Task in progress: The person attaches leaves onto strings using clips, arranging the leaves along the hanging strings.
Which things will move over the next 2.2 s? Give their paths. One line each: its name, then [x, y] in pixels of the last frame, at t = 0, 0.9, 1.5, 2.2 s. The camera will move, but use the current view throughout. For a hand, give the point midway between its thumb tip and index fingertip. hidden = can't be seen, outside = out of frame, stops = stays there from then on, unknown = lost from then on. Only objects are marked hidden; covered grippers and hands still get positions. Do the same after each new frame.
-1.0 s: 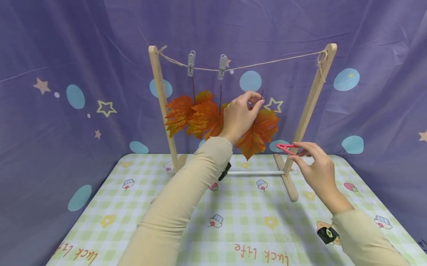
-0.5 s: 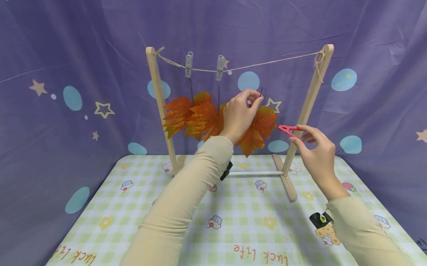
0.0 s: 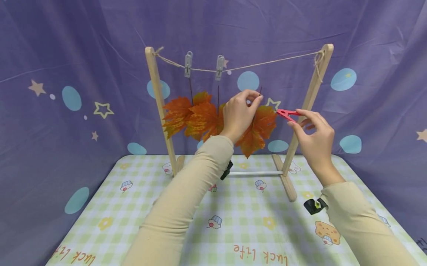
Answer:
red plastic clothespin: [286, 115] [280, 92] [274, 80] [275, 67]
right hand: [287, 116] [280, 92] [276, 78] [277, 62]

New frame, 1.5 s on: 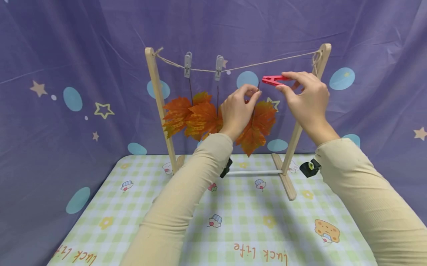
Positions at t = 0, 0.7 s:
red plastic clothespin: [273, 80] [273, 66]
right hand: [275, 77] [275, 62]

